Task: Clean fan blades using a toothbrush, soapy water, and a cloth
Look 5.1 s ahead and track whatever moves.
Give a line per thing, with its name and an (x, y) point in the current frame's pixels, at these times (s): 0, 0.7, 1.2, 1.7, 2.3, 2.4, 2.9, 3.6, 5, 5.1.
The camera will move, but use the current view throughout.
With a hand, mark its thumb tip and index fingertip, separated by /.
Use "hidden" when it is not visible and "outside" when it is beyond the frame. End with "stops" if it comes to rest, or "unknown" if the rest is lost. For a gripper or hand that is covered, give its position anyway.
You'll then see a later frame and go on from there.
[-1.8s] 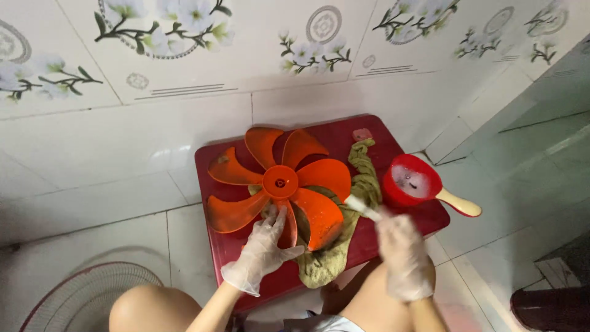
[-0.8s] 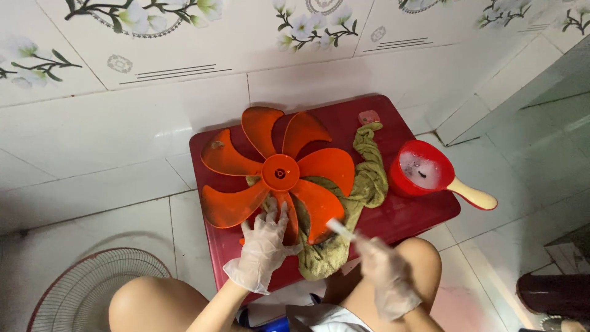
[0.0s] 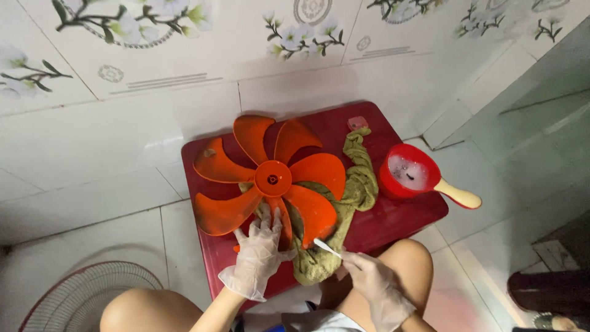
white toothbrush: (334, 252) (343, 249) (347, 243) (341, 239) (318, 248) (325, 240) (321, 248) (349, 230) (334, 242) (345, 228)
left hand: (294, 255)/(276, 208) (295, 255)/(276, 210) (295, 254)/(276, 209) (294, 251)/(275, 208) (294, 252)/(275, 208) (295, 253)/(276, 208) (291, 263)/(276, 209) (293, 268)/(278, 208) stops
right hand: (353, 264)/(347, 254) (354, 261)/(348, 248) (353, 258)/(349, 249) (341, 257)/(331, 248) (333, 258)/(328, 249) (336, 246)/(331, 236) (333, 249)/(327, 242) (371, 240)/(361, 230) (346, 245)/(337, 234) (348, 241)/(343, 238)

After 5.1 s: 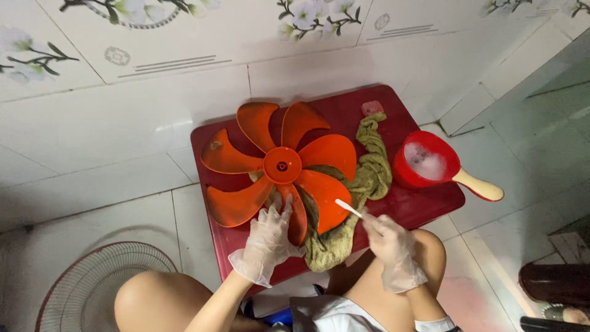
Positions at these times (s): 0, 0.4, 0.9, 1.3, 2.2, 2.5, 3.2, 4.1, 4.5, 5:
white toothbrush: (358, 214) (347, 238) (343, 238) (379, 201) (424, 180) (438, 174) stops
olive green cloth: (361, 190) (361, 190) (361, 190) (361, 190) (361, 190) (355, 199) (337, 225) (341, 223) (341, 216) (339, 221)
right hand: (361, 227)/(356, 224) (359, 243)/(351, 236) (357, 242)/(355, 241) (380, 223)/(380, 215) (422, 155)/(429, 152) (367, 146)/(365, 125) (307, 200)/(297, 190) (337, 229)/(334, 233) (313, 185)/(298, 171) (318, 198)/(299, 194)

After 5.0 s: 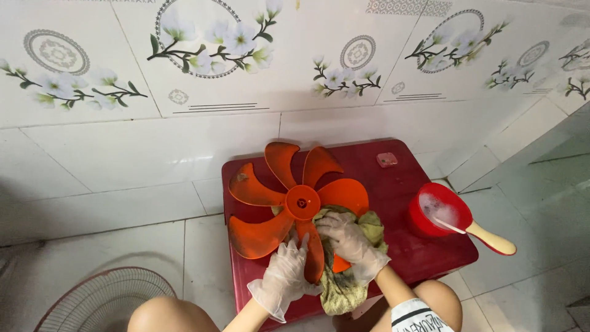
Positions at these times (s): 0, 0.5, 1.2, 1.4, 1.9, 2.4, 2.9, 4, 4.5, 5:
orange plastic fan blade: (302, 203) (301, 203) (303, 202) (303, 203) (303, 201) (304, 203) (299, 201) (306, 203) (303, 195) (276, 194)
olive green cloth: (352, 263) (352, 264) (355, 265) (355, 261) (360, 261) (365, 256) (364, 256) (370, 256) (361, 262) (362, 253)
left hand: (317, 292)/(302, 232) (315, 290)/(302, 232) (318, 287)/(303, 233) (319, 288)/(303, 233) (319, 287)/(304, 231) (320, 287)/(305, 232) (315, 290)/(301, 233) (321, 291)/(307, 236) (313, 255)/(298, 215) (318, 249)/(290, 217)
right hand: (334, 238)/(317, 232) (335, 235)/(318, 235) (353, 262)/(332, 254) (360, 274)/(343, 281) (353, 232)/(335, 218) (377, 275)/(363, 273) (335, 208)/(322, 199) (362, 207)/(347, 190) (389, 223)/(381, 203) (373, 279)/(379, 275)

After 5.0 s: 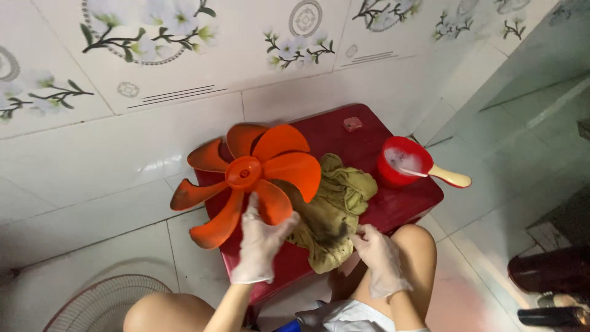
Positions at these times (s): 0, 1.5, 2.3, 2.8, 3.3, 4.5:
orange plastic fan blade: (244, 172) (256, 179) (266, 183) (273, 186) stops
white toothbrush: (413, 172) (402, 166) (386, 150) (311, 187) (306, 177) (311, 180)
olive green cloth: (332, 212) (342, 218) stops
left hand: (293, 218)/(263, 193) (267, 194)/(242, 157) (285, 200)/(255, 160) (280, 204)/(264, 164) (273, 208)/(263, 166) (275, 208)/(261, 169)
right hand: (350, 238)/(356, 234) (410, 168)/(413, 161) (401, 169)/(397, 153) (317, 181)/(316, 179) (312, 173)/(311, 173) (319, 187)/(314, 178)

